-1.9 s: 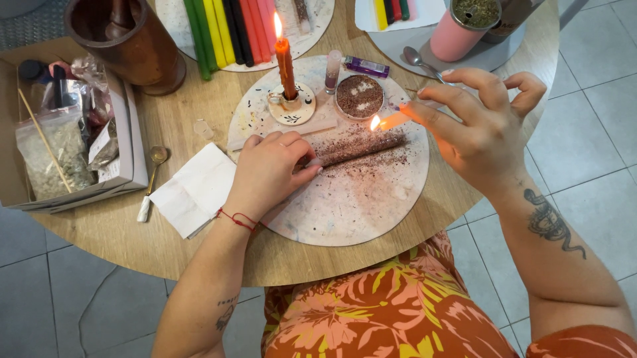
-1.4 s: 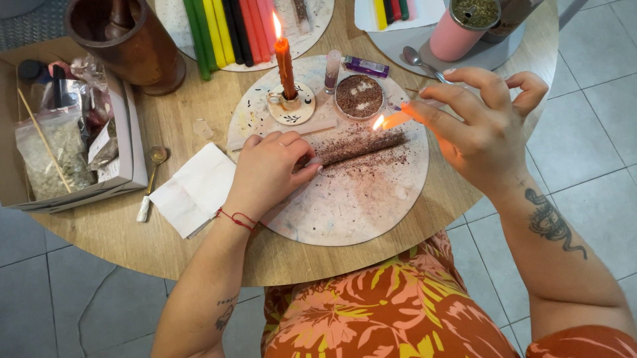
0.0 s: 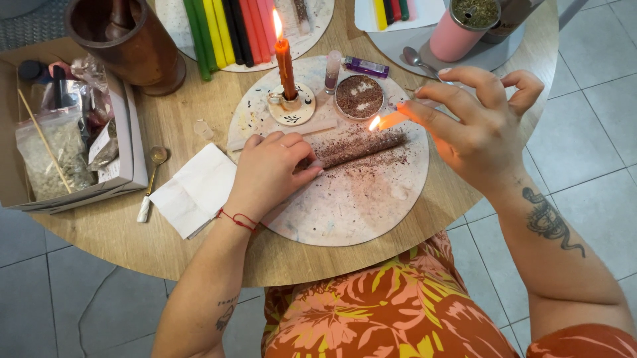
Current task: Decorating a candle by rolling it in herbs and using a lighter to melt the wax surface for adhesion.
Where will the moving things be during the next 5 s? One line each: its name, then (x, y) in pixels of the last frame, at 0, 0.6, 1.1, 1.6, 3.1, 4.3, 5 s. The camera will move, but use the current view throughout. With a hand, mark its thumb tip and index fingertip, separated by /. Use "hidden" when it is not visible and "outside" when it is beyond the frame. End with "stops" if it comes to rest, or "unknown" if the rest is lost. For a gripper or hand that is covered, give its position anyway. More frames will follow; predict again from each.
small white candle: (400, 117) (397, 118) (396, 118) (396, 118) (393, 118) (390, 119) (386, 119)
right hand: (433, 89)/(406, 103) (429, 91)/(403, 105) (419, 93)/(400, 106) (425, 90)/(401, 105) (415, 94)/(398, 106) (405, 97)/(395, 107) (402, 95)/(391, 107)

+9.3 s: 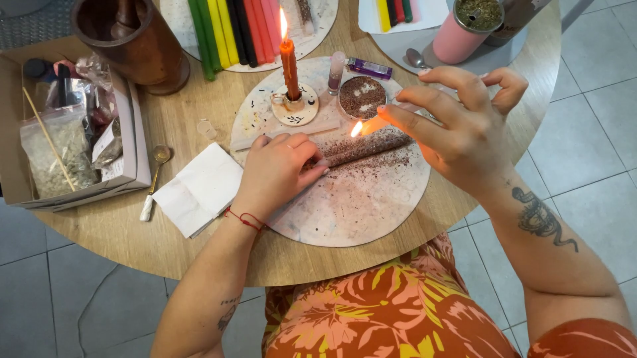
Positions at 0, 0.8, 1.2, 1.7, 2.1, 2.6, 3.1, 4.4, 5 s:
small white candle: (382, 121) (377, 122) (376, 122) (375, 122) (373, 123) (371, 123) (371, 124) (366, 124) (363, 124)
right hand: (406, 94)/(387, 109) (400, 92)/(379, 110) (401, 95)/(380, 112) (394, 93)/(377, 110) (401, 95)/(378, 112) (397, 95)/(373, 111) (391, 96)/(374, 112) (390, 96)/(370, 111) (379, 97)/(366, 112)

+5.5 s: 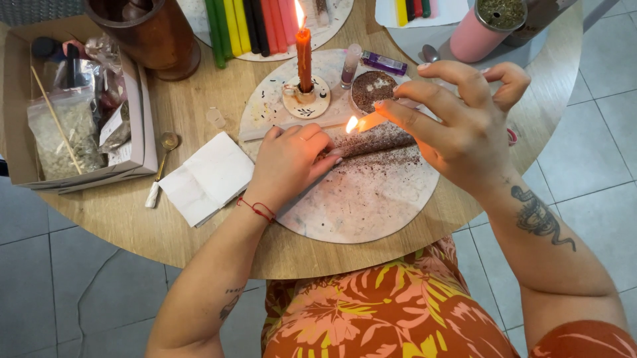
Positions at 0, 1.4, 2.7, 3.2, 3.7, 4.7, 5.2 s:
small white candle: (377, 118) (375, 118) (369, 118) (369, 118) (370, 117) (384, 114) (397, 107)
right hand: (399, 89)/(384, 105) (399, 89)/(380, 106) (383, 93)/(374, 105) (386, 94)/(374, 103) (387, 92)/(376, 103) (397, 88)/(392, 101) (421, 80)/(407, 93)

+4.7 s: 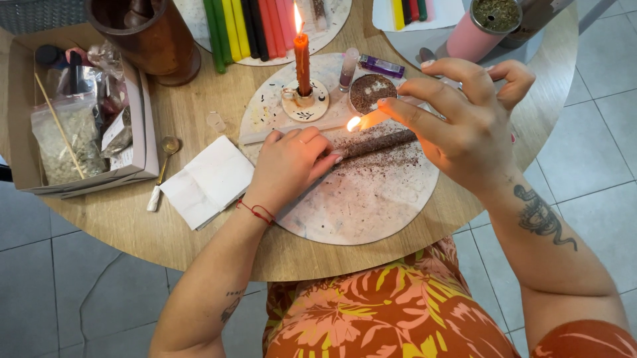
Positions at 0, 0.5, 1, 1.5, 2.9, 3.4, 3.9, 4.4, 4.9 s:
herb-coated candle: (372, 144) (373, 145) (374, 145) (368, 192) (373, 148) stops
small white candle: (380, 116) (393, 110) (395, 111) (440, 194) (456, 123) (432, 128) stops
thin wooden stick: hidden hidden hidden (463, 142) (463, 142) (457, 93) (442, 89) (407, 144) (397, 146)
left hand: (336, 156)/(320, 156) (337, 157)/(320, 156) (337, 157)/(321, 156) (332, 201)/(322, 196) (324, 162)/(321, 150) (326, 165)/(319, 157) stops
right hand: (392, 91)/(388, 104) (416, 83)/(403, 96) (417, 85)/(404, 95) (434, 208)/(434, 188) (429, 141)/(453, 142) (457, 88)/(455, 85) (444, 83)/(451, 78) (419, 150)/(409, 148) (408, 157)/(398, 153)

